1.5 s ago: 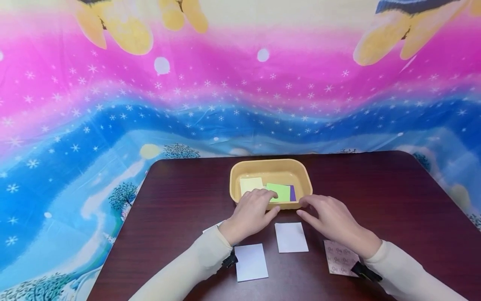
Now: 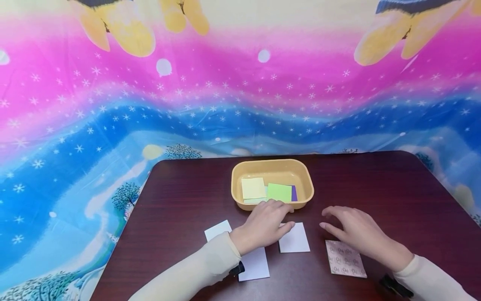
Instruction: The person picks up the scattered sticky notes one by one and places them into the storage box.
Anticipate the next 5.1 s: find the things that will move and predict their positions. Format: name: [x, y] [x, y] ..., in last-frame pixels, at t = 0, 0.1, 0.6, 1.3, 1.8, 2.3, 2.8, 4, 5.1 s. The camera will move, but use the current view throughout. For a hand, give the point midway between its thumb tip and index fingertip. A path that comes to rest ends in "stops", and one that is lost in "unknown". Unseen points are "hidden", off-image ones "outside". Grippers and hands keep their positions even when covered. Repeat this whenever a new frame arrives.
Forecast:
pink patterned sticky note pad: [346, 259] [346, 259] [346, 259] [346, 259] [345, 258] [346, 258] [346, 257] [345, 245] [345, 234]
left hand: [296, 218] [297, 220] [302, 226] [308, 238] [308, 239] [306, 239] [308, 240] [311, 235] [313, 228]
right hand: [325, 221] [326, 223] [330, 235] [333, 248] [338, 255] [339, 255] [341, 254] [340, 234] [340, 225]

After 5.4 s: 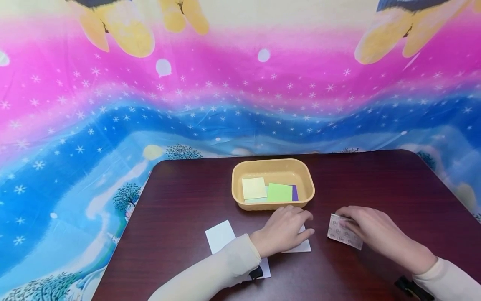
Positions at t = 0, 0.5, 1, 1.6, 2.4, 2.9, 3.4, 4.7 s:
pink patterned sticky note pad: [346, 232] [346, 227] [343, 222] [339, 216] [333, 208] [329, 203] [325, 199] [310, 190]
left hand: [316, 226] [316, 220] [315, 217] [312, 212] [308, 205] [304, 201] [301, 198] [290, 190]
right hand: [341, 221] [341, 216] [339, 212] [336, 206] [330, 198] [327, 194] [322, 190] [310, 182]

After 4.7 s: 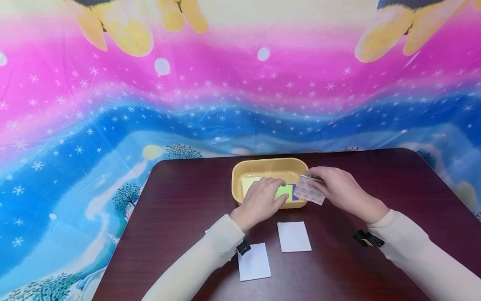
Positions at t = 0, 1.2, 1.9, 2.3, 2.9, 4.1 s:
pink patterned sticky note pad: [310, 190] [299, 182] [293, 181] [291, 181] [288, 184] [286, 182]
left hand: [290, 190] [284, 185] [280, 183] [277, 181] [272, 180] [270, 181]
right hand: [310, 181] [296, 174] [291, 173] [289, 174] [285, 177] [283, 172]

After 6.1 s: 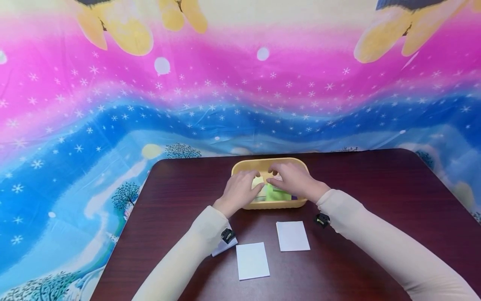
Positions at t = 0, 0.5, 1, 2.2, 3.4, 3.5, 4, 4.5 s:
left hand: [264, 181] [263, 179] [262, 180] [255, 184] [246, 189] [245, 190] [240, 191] [236, 195]
right hand: [270, 178] [269, 180] [267, 183] [263, 190] [258, 199] [257, 200] [255, 203] [252, 210]

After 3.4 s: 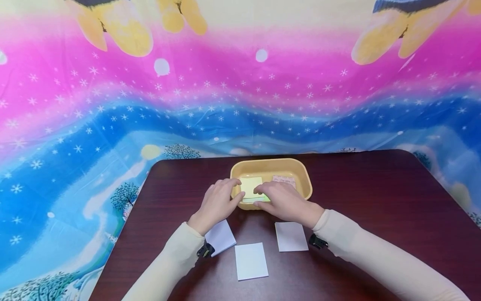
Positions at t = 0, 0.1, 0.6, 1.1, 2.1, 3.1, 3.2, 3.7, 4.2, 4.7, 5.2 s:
left hand: [245, 189] [244, 190] [239, 192] [235, 196] [230, 206] [228, 217] [227, 218] [225, 229] [224, 230] [225, 229] [224, 225]
right hand: [257, 200] [256, 201] [254, 204] [251, 211] [248, 221] [247, 228] [247, 228] [247, 229] [246, 229] [243, 227] [242, 227]

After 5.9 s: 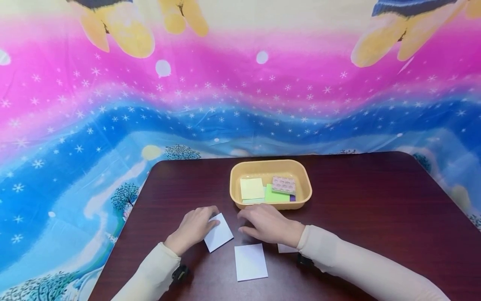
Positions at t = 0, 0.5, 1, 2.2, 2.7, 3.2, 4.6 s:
pale bluish-white sticky note pad: [217, 232] [216, 228] [214, 225] [212, 214] [212, 210] [212, 207] [218, 193]
left hand: [221, 221] [220, 218] [218, 216] [217, 206] [216, 203] [216, 199] [223, 186]
right hand: [240, 226] [239, 225] [236, 224] [232, 216] [232, 213] [234, 210] [240, 197]

